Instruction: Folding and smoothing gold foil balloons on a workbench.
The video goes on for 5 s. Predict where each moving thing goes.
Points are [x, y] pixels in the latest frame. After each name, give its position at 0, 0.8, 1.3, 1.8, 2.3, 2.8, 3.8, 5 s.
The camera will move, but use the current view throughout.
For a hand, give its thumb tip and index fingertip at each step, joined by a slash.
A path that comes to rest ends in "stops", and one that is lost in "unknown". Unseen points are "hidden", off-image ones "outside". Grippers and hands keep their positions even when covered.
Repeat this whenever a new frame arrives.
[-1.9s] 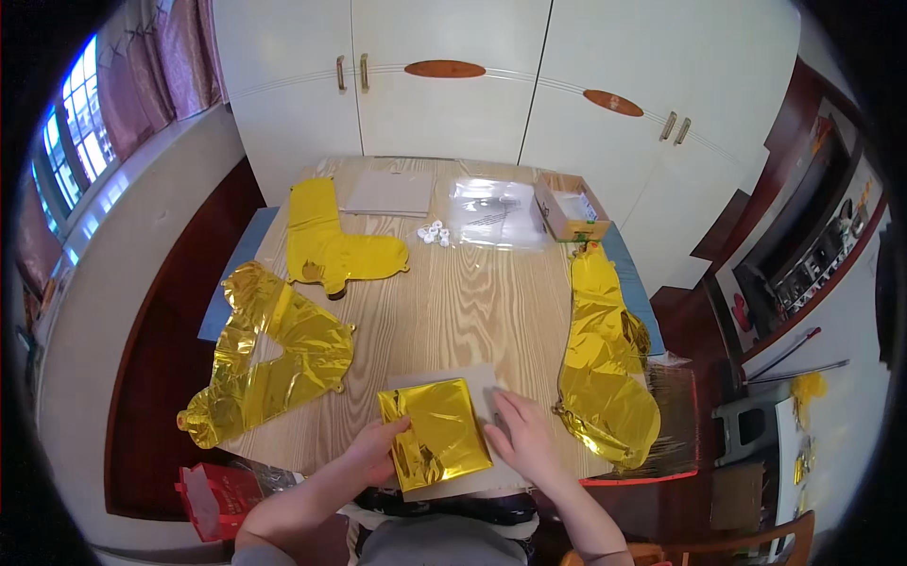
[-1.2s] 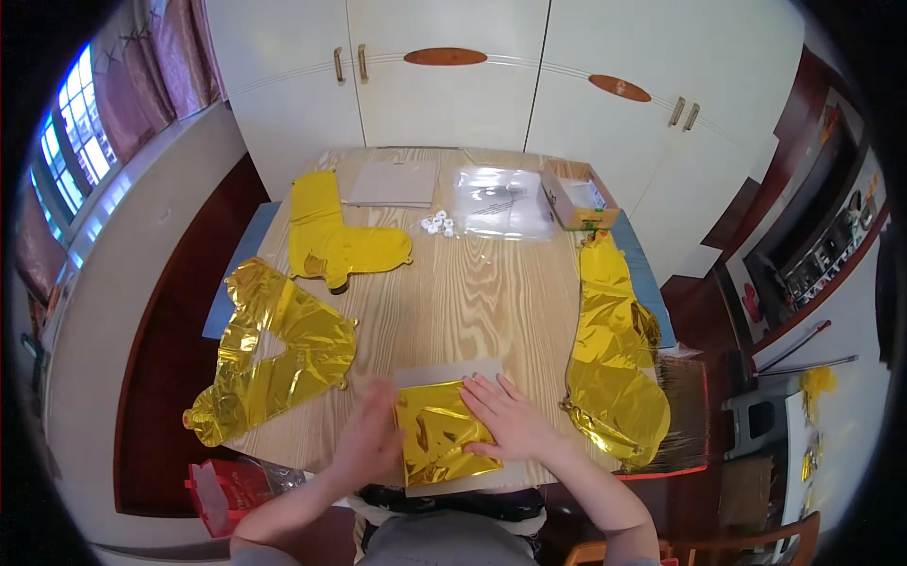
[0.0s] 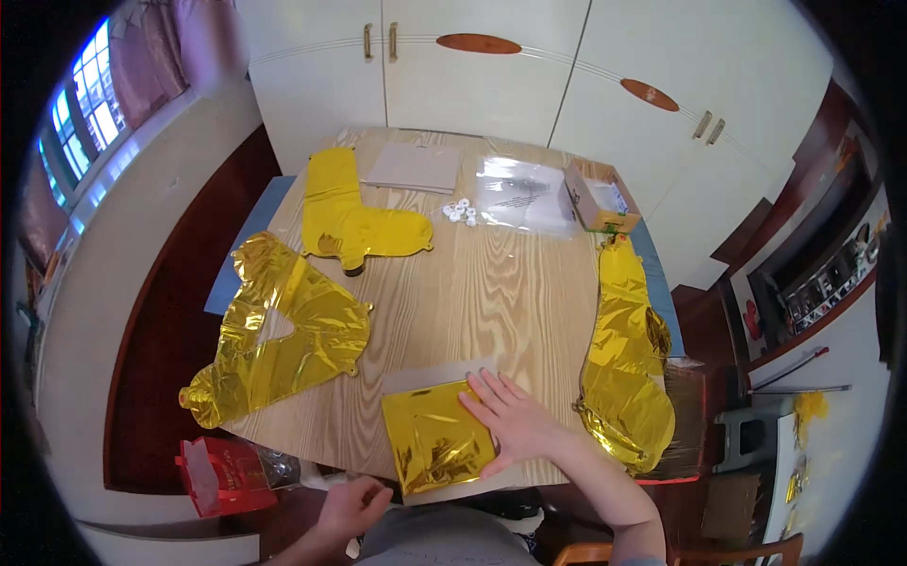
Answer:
folded gold foil balloon: [439, 436] [415, 453] [412, 462] [407, 463] [425, 468] [431, 461] [428, 458] [439, 455]
grey cardboard backing card: [451, 432] [421, 447] [420, 456] [413, 458] [433, 462] [437, 457] [437, 453] [444, 450]
clear plastic bag with printed warning: [522, 197] [531, 202] [529, 281] [498, 324] [499, 335] [503, 333] [505, 346] [509, 386]
left hand: [392, 501]/[382, 485] [395, 496]/[400, 482] [395, 494]/[402, 479] [392, 498]/[394, 474] [402, 499]/[408, 480] [410, 491]/[417, 474] [405, 485]/[413, 465] [433, 490]/[440, 476]
right hand: [481, 474]/[466, 393] [504, 271]/[528, 244] [498, 328]/[503, 309] [485, 376]/[488, 356] [479, 382]/[487, 377] [477, 387]/[482, 370] [478, 389]/[487, 382] [478, 423]/[480, 414]

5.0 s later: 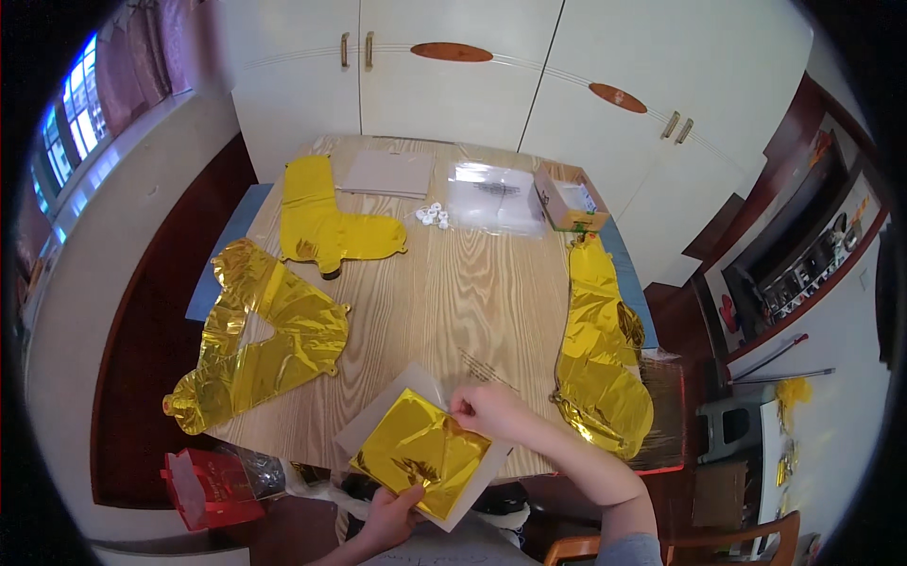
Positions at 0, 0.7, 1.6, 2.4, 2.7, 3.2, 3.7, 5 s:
folded gold foil balloon: [421, 453] [411, 459] [413, 461] [416, 440] [416, 433] [416, 427] [420, 419] [425, 406]
grey cardboard backing card: [425, 447] [411, 451] [416, 454] [416, 436] [416, 430] [416, 424] [420, 417] [423, 408]
clear plastic bag with printed warning: [485, 379] [456, 376] [438, 408] [426, 417] [424, 417] [418, 415] [421, 413] [423, 408]
right hand: [457, 419]/[459, 410] [440, 429]/[439, 418] [422, 464]/[423, 457] [420, 488]/[409, 470] [416, 496]/[402, 472] [423, 487]/[407, 458] [424, 480]/[411, 454] [461, 455]/[445, 430]

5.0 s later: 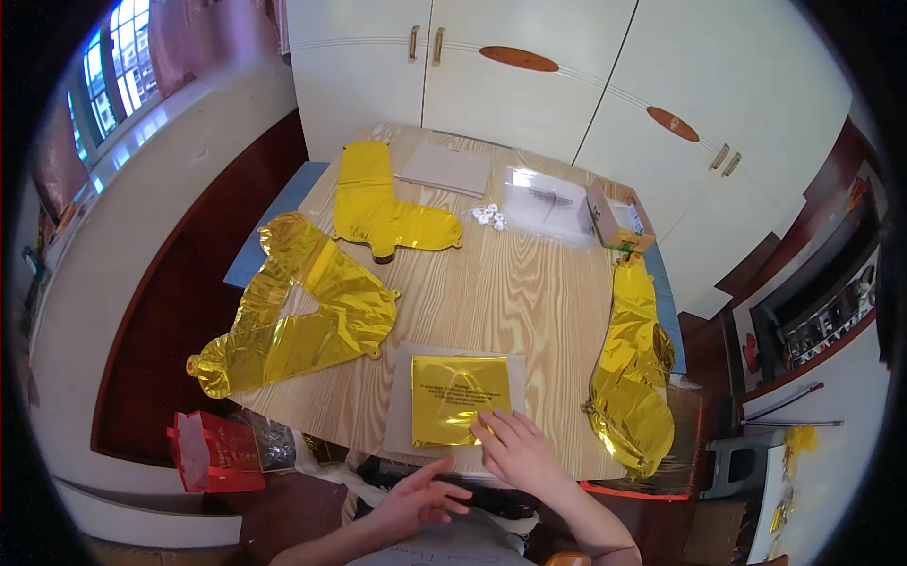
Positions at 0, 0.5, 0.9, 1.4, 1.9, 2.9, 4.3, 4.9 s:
folded gold foil balloon: [461, 400] [458, 391] [465, 368] [482, 346] [508, 351] [520, 357] [492, 358] [484, 369]
grey cardboard backing card: [458, 402] [456, 393] [463, 369] [481, 355] [503, 361] [505, 378] [487, 362] [483, 371]
clear plastic bag with printed warning: [458, 402] [456, 393] [463, 369] [482, 348] [505, 354] [510, 374] [488, 360] [484, 371]
left hand: [441, 487]/[451, 465] [413, 437]/[424, 434] [431, 416]/[446, 413] [434, 369]/[451, 371] [480, 230]/[472, 229] [510, 362]/[505, 348] [513, 438]/[478, 396] [476, 390]/[480, 356]
right hand: [488, 453]/[477, 426] [487, 455]/[468, 434] [489, 423]/[481, 401] [526, 355]/[522, 347] [548, 357]/[538, 345] [538, 362]/[535, 357] [520, 390]/[519, 379] [503, 432]/[499, 411]

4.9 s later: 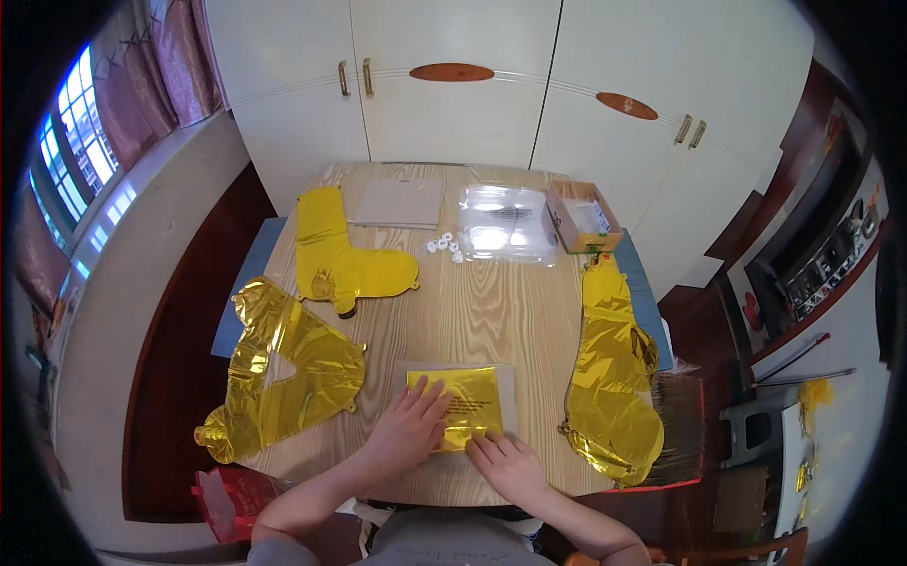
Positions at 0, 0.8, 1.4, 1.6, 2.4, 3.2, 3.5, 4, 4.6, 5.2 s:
left hand: [449, 430]/[447, 397] [465, 440]/[472, 395] [465, 439]/[471, 393] [464, 438]/[467, 391] [470, 456]/[473, 402] [473, 454]/[478, 399] [473, 456]/[475, 400] [459, 464]/[472, 401] [454, 469]/[474, 407] [454, 465]/[472, 411]
right hand: [483, 462]/[476, 444] [497, 477]/[495, 457] [484, 468]/[499, 435] [485, 471]/[496, 439] [492, 424]/[488, 408] [422, 259]/[429, 255] [493, 384]/[498, 380] [498, 499]/[495, 488] [488, 499]/[489, 491] [504, 483]/[507, 476]

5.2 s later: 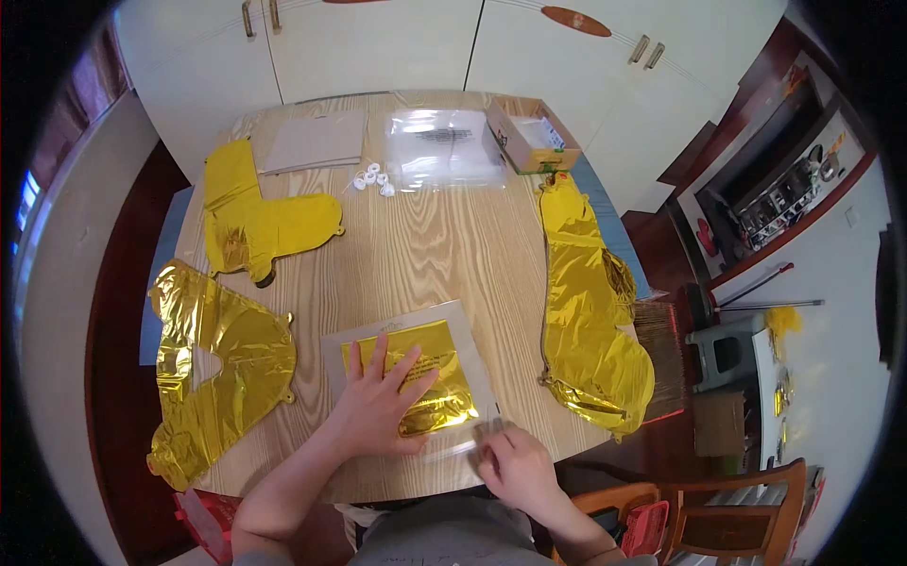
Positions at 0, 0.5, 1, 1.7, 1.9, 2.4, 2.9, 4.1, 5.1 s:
clear plastic bag with printed warning: [410, 382] [410, 382] [410, 382] [410, 382] [410, 382] [410, 382] [410, 382] [415, 416] [413, 414]
left hand: [423, 442]/[431, 375] [431, 431]/[444, 389] [433, 430]/[446, 387] [435, 419]/[449, 379] [437, 418]/[452, 379] [437, 421]/[450, 379] [435, 447]/[450, 406] [376, 502]/[373, 485] [374, 498]/[373, 486]
right hand: [487, 455]/[488, 447] [486, 456]/[481, 437] [492, 438]/[484, 420] [392, 490]/[386, 476] [386, 482]/[385, 472] [393, 485]/[388, 479] [671, 423]/[662, 426] [511, 458]/[497, 444] [506, 453]/[499, 440]

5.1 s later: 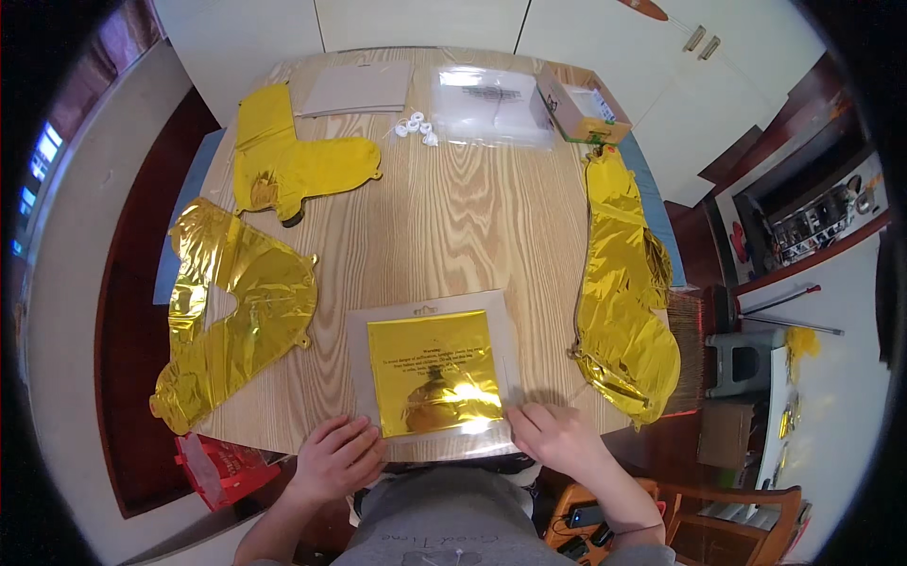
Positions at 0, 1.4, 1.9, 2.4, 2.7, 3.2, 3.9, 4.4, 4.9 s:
folded gold foil balloon: [434, 372] [434, 372] [434, 372] [434, 372] [434, 372] [434, 372] [434, 372] [423, 408] [459, 426]
grey cardboard backing card: [434, 369] [434, 369] [434, 369] [434, 369] [434, 369] [434, 369] [434, 369] [423, 402] [460, 418]
clear plastic bag with printed warning: [434, 372] [435, 380] [434, 379] [433, 375] [433, 375] [433, 375] [433, 375] [427, 380] [460, 352]
left hand: [380, 458]/[381, 445] [369, 441]/[364, 444] [360, 435]/[355, 438] [452, 471]/[444, 427] [425, 470]/[398, 421] [418, 402]/[411, 352] [421, 382]/[389, 325] [388, 321]/[363, 312] [372, 337]/[371, 307]
right hand: [524, 425]/[519, 410] [513, 428]/[522, 426] [517, 419]/[525, 414] [490, 456]/[469, 430] [516, 447]/[498, 423] [485, 404]/[477, 373] [468, 368]/[472, 325] [473, 354]/[488, 314] [586, 317]/[568, 274]

